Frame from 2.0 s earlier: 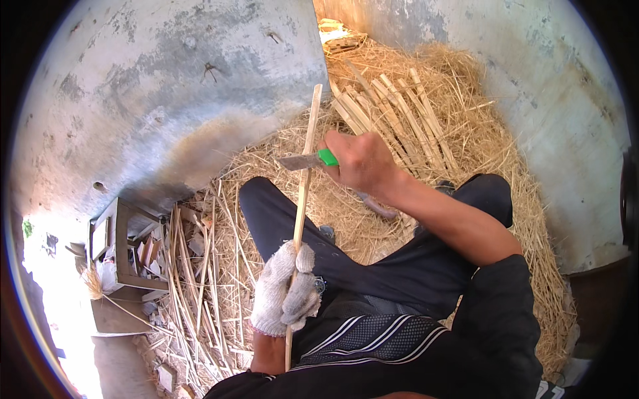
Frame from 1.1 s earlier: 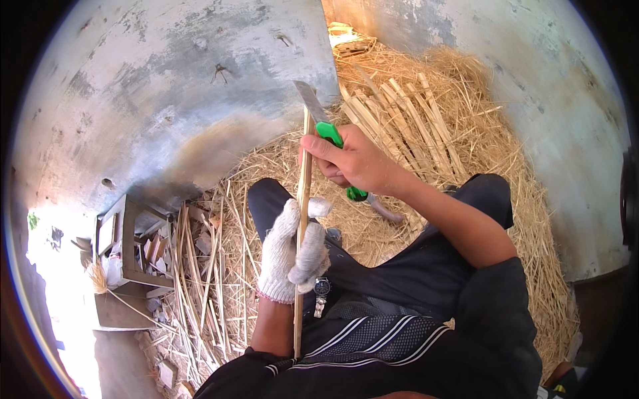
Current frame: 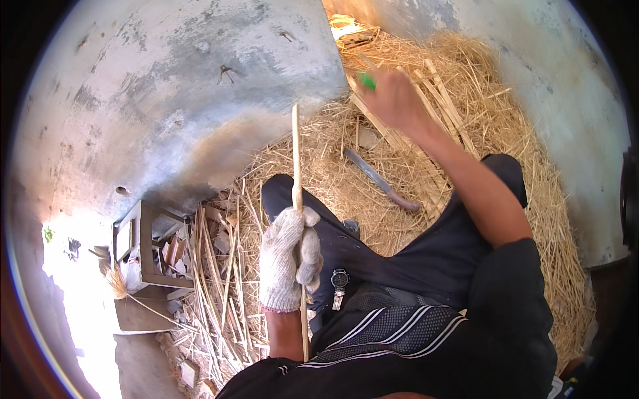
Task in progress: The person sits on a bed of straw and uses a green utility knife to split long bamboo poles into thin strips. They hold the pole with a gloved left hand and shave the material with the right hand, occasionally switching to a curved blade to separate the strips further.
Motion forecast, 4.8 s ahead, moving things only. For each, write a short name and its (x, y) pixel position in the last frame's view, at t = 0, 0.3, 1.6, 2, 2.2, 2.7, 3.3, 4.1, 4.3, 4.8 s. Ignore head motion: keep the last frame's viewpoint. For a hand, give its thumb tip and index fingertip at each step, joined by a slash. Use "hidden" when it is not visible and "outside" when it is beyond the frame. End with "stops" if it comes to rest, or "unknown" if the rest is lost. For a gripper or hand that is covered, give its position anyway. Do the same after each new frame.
green utility knife: (365, 81) (327, 173) (312, 105) (365, 55) (337, 109) (296, 127) (291, 102) (372, 66) (369, 36) (319, 134)
thin bamboo strip: (300, 227) (306, 221) (304, 216) (312, 207) (293, 191) (288, 201) (278, 202) (335, 260) (287, 226) (299, 217)
left hand: (291, 211)/(314, 220) (296, 206)/(319, 210) (294, 192)/(316, 198) (312, 191)/(324, 194) (297, 180)/(308, 181) (291, 188)/(304, 184) (266, 165)/(290, 168) (321, 184)/(331, 192) (283, 171)/(301, 179) (292, 161)/(314, 172)
right hand: (361, 91)/(373, 101) (320, 162)/(337, 164) (319, 97)/(330, 109) (356, 57)/(362, 70) (315, 102)/(329, 117) (296, 110)/(306, 117) (287, 111)/(304, 112) (375, 64)/(382, 74) (354, 45)/(367, 49) (305, 134)/(326, 134)

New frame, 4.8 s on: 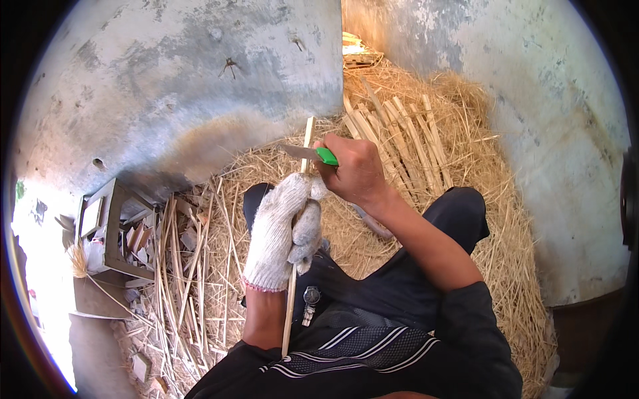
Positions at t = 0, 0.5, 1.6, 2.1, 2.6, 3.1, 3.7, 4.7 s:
green utility knife: (323, 155) (350, 115) (314, 146) (365, 131) (337, 142) (316, 175) (367, 118) (344, 163)
thin bamboo strip: (297, 235) (321, 247) (309, 250) (291, 245) (281, 250) (287, 250) (353, 283) (306, 257)
left hand: (299, 178)/(318, 193) (329, 178)/(341, 191) (326, 190)/(340, 201) (294, 189)/(314, 195) (273, 190)/(301, 193) (291, 197)/(306, 199) (355, 243)/(361, 267) (311, 207)/(330, 217)
right hand: (311, 152)/(330, 156) (347, 114)/(349, 124) (340, 131)/(343, 144) (349, 130)/(354, 138) (339, 155)/(329, 149) (311, 181)/(317, 177) (363, 131)/(370, 127) (343, 168)/(345, 183)

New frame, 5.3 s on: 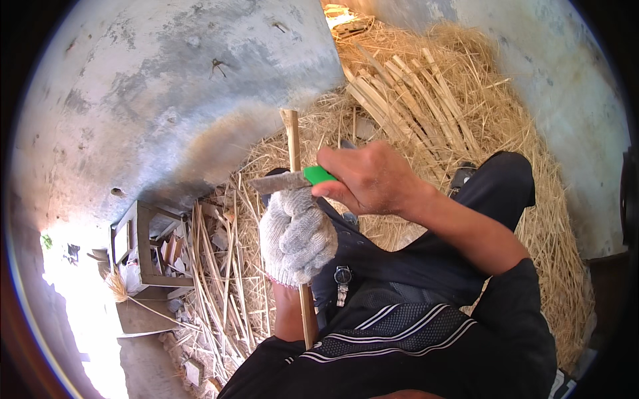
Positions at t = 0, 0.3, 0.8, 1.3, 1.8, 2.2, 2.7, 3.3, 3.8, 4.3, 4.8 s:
green utility knife: (313, 176) (326, 134) (360, 109) (357, 142) (343, 131) (357, 93) (341, 114) (320, 142) (332, 108) (324, 159) (359, 95)
thin bamboo strip: (301, 229) (313, 228) (331, 228) (334, 184) (330, 200) (334, 201) (324, 203) (294, 202) (324, 219) (310, 214) (303, 216)
left hand: (280, 190)/(291, 209) (298, 180)/(312, 209) (329, 172)/(350, 188) (327, 178)/(352, 186) (326, 194)/(343, 186) (327, 194)/(347, 194) (320, 201)/(338, 200) (279, 178)/(299, 210) (314, 198)/(331, 228) (295, 194)/(307, 232) (296, 201)/(323, 208)
right hand: (313, 195)/(330, 172) (329, 153)/(352, 136) (344, 116)/(356, 136) (359, 141)/(369, 144) (353, 109)/(364, 116) (353, 96)/(360, 102) (343, 102)/(356, 106) (317, 157)/(328, 145) (331, 109)/(348, 112) (321, 156)/(335, 149) (351, 101)/(358, 109)

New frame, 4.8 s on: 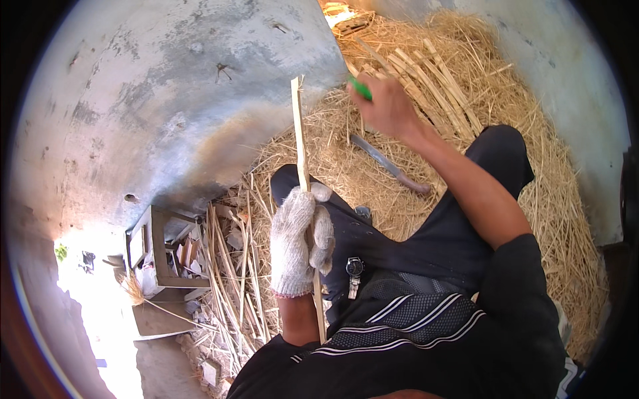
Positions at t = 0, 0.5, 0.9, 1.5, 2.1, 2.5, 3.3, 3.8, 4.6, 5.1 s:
green utility knife: (358, 88) (335, 107) (343, 122) (347, 94) (332, 109) (333, 101) (337, 85) (336, 95) (329, 109) (323, 109)
thin bamboo strip: (308, 207) (322, 212) (306, 213) (333, 203) (308, 192) (326, 200) (323, 194) (330, 199) (323, 206) (319, 207)
left hand: (301, 193)/(327, 199) (320, 189)/(341, 195) (300, 183)/(322, 188) (328, 183)/(348, 192) (297, 153)/(320, 159) (317, 164)/(340, 169) (314, 170)/(339, 169) (323, 180)/(340, 167) (306, 183)/(330, 183) (301, 183)/(323, 184)
right hand: (351, 95)/(358, 102) (342, 99)/(353, 101) (340, 133)/(354, 136) (352, 91)/(359, 90) (332, 116)/(340, 120) (349, 94)/(355, 96) (341, 97)/(347, 101) (337, 105)/(345, 104) (339, 116)/(344, 118) (337, 119)/(341, 119)

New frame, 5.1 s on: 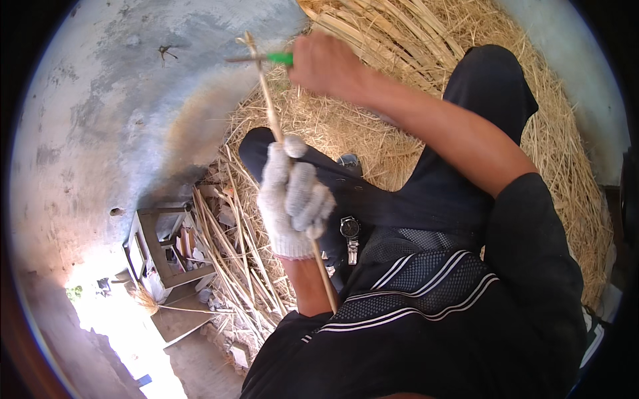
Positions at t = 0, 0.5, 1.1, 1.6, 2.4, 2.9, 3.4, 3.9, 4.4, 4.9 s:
green utility knife: (279, 58) (268, 84) (284, 39) (276, 94) (277, 92) (291, 63) (281, 48) (277, 52) (273, 52) (273, 110)
thin bamboo strip: (290, 175) (279, 177) (297, 177) (284, 178) (281, 183) (272, 171) (278, 187) (288, 191) (294, 186) (282, 188)
left hand: (263, 150)/(288, 147) (257, 148)/(287, 140) (277, 155)/(306, 152) (274, 147)/(285, 128) (261, 158)/(281, 146) (250, 147)/(265, 162) (259, 167)/(275, 189) (269, 167)/(283, 195) (272, 163)/(289, 191) (263, 164)/(280, 193)
right hand: (296, 65)/(302, 64) (284, 73)/(290, 68) (294, 44)/(299, 39) (286, 86)/(292, 88) (289, 80)/(301, 87) (289, 67)/(300, 74) (296, 50)/(305, 52) (292, 62)/(304, 65) (298, 61)/(306, 65) (297, 97)/(304, 92)

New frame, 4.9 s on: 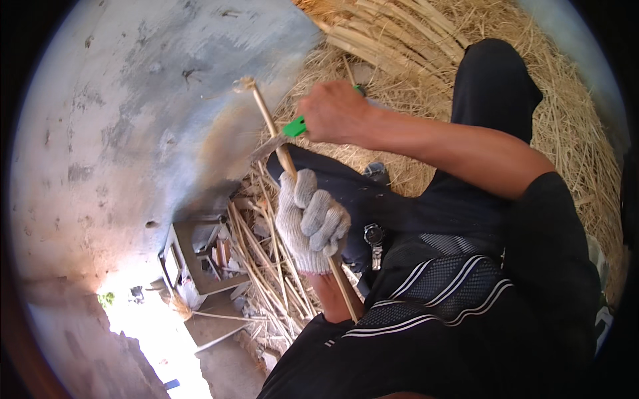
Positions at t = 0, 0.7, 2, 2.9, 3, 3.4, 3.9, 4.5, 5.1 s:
green utility knife: (294, 128) (299, 127) (304, 72) (303, 59) (301, 77) (302, 89) (312, 27) (304, 78) (304, 49)
thin bamboo strip: (303, 199) (288, 186) (302, 195) (311, 182) (294, 181) (288, 188) (334, 184) (304, 182) (313, 184)
left hand: (285, 178)/(300, 204) (274, 175)/(300, 161) (282, 179)/(303, 180) (297, 152)/(320, 144) (280, 154)/(299, 139) (263, 159)/(293, 155) (333, 177)/(346, 185) (291, 161)/(310, 157) (319, 166)/(341, 170)
right hand: (314, 114)/(321, 109) (287, 120)/(308, 124) (308, 81)/(317, 83) (296, 80)/(319, 79) (290, 98)/(319, 92) (287, 96)/(308, 100) (306, 44)/(321, 54) (300, 77)/(309, 83) (310, 36)/(325, 47)

